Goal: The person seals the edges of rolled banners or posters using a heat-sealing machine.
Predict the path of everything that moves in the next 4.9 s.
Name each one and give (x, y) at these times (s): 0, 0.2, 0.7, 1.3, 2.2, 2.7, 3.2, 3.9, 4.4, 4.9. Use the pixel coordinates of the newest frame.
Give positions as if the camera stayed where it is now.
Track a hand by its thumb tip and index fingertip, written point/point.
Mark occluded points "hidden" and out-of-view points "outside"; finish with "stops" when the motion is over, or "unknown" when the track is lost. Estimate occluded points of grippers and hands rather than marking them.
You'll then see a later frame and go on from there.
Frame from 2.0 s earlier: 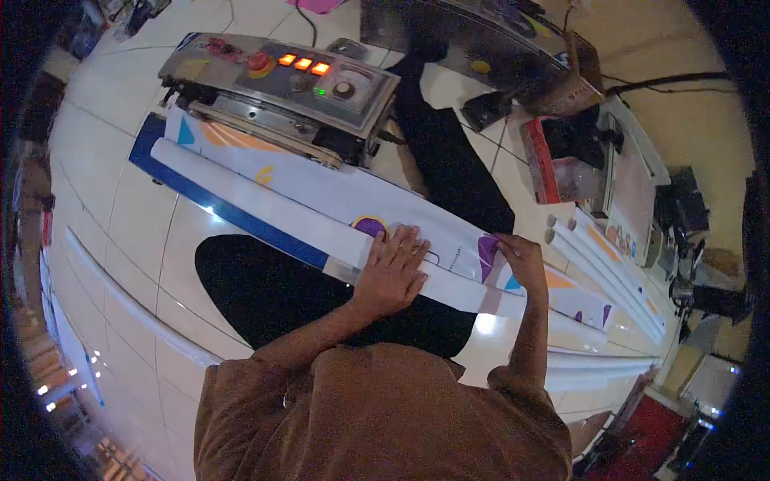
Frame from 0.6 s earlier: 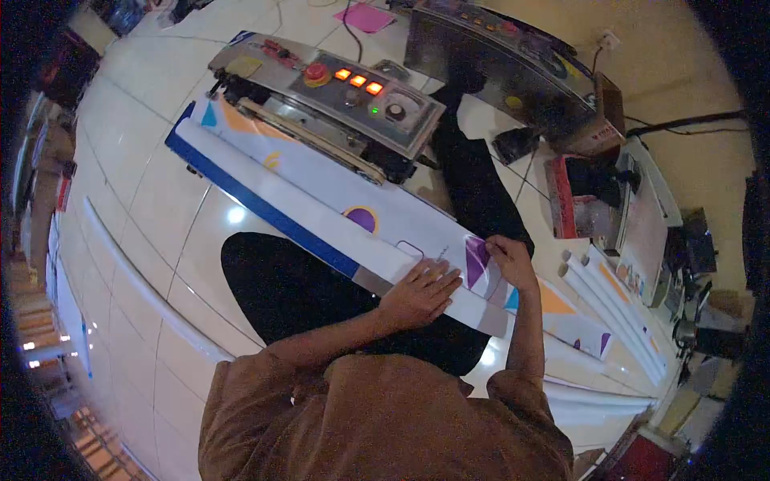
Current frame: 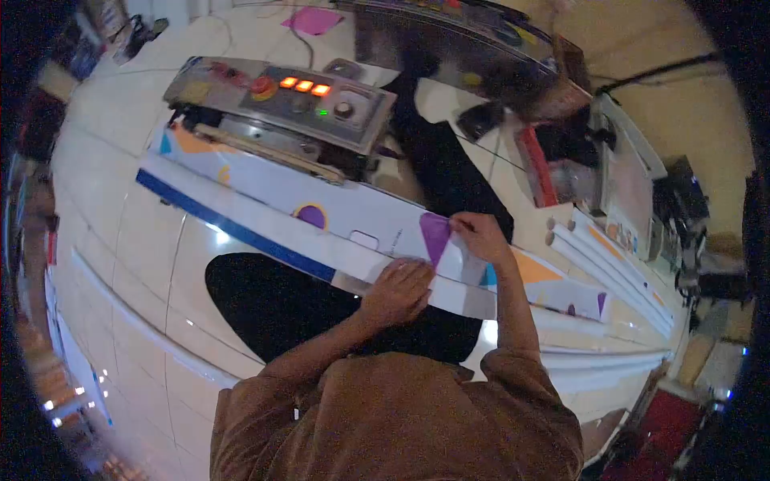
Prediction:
partly rolled white printed banner: (355, 236) (375, 238) (363, 237) (343, 230) (336, 221) (347, 223) (341, 225) (324, 220) (321, 218) (333, 223)
right hand: (454, 225)/(453, 223) (480, 243)/(479, 237) (495, 248)/(496, 243) (480, 236)/(479, 235) (455, 225)/(455, 222) (456, 228)/(454, 222) (494, 249)/(494, 244) (476, 234)/(474, 233) (461, 227)/(461, 226) (448, 224)/(451, 222)

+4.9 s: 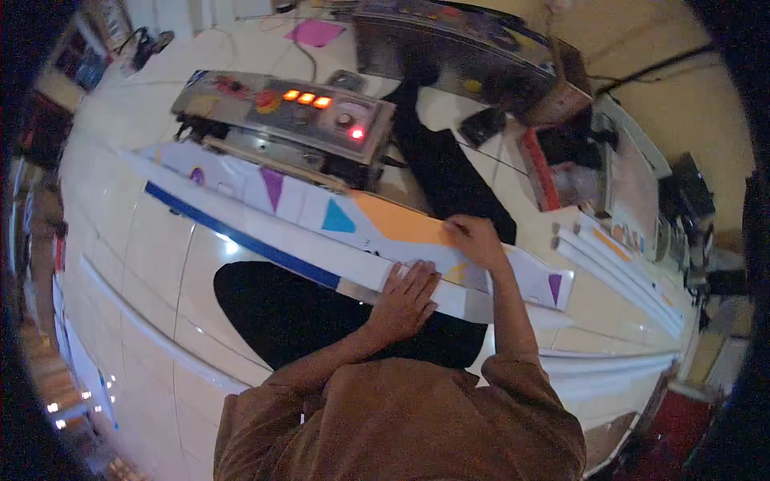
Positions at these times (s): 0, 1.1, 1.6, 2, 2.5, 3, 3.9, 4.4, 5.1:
left hand: (433, 307)/(437, 276) (455, 310)/(459, 279) (455, 311)/(459, 280) (455, 312)/(463, 282) (455, 308)/(460, 278) (454, 308)/(457, 276) (456, 308)/(457, 278) (455, 307)/(456, 278) (435, 310)/(436, 279)
right hand: (451, 230)/(453, 228) (481, 239)/(480, 235) (466, 232)/(465, 229) (456, 230)/(456, 226) (517, 257)/(516, 254) (506, 248)/(504, 247) stops

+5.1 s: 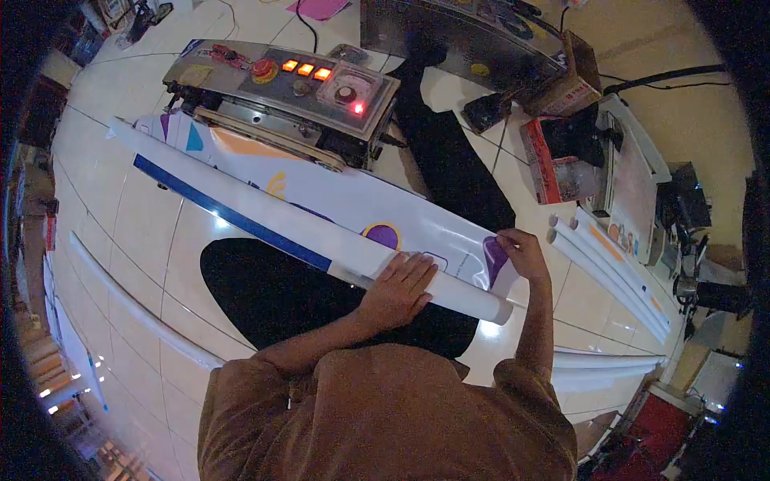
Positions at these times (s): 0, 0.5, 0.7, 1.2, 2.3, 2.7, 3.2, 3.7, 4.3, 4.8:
partly rolled white printed banner: (315, 209) (311, 209) (310, 209) (305, 203) (287, 192) (258, 189) (235, 181) (239, 177) (221, 175) (228, 169)
left hand: (429, 298)/(432, 267) (413, 296)/(415, 265) (410, 294)/(410, 261) (404, 284)/(400, 251) (375, 273)/(366, 240) (301, 219)/(273, 196) (216, 164)/(189, 166) (207, 159)/(179, 162) (196, 155)/(173, 158) (186, 157)/(171, 154)
right hand: (499, 239)/(499, 235) (496, 244)/(497, 236) (497, 245)/(497, 236) (487, 235)/(485, 227) (468, 222)/(467, 228) (458, 221)/(464, 227) (439, 211)/(443, 218) (426, 203)/(433, 213) (420, 199)/(418, 205) (418, 196)/(421, 197)

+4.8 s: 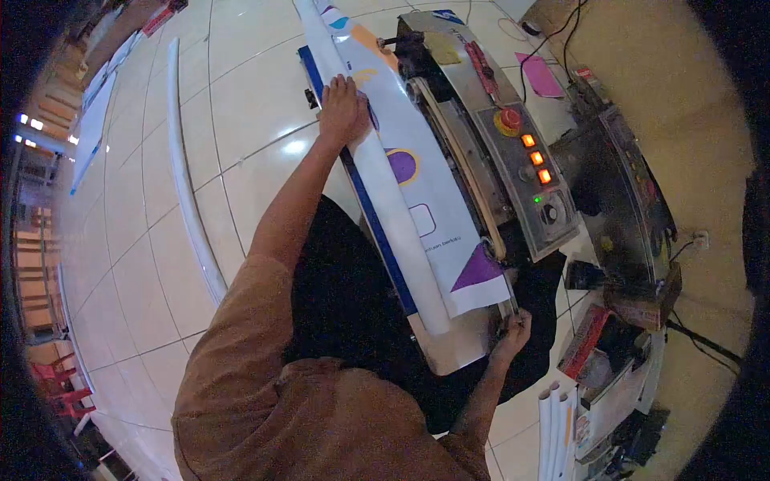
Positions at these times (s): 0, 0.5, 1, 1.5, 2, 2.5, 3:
partly rolled white printed banner: (387, 144) (381, 135) (376, 128) (373, 123) (374, 124) (371, 119) (367, 95)
left hand: (361, 97)/(348, 79) (355, 87)/(343, 68) (349, 77)/(338, 61) (344, 68)/(334, 51) (340, 57)/(332, 49) (333, 51)/(330, 42) (366, 88)/(352, 72)

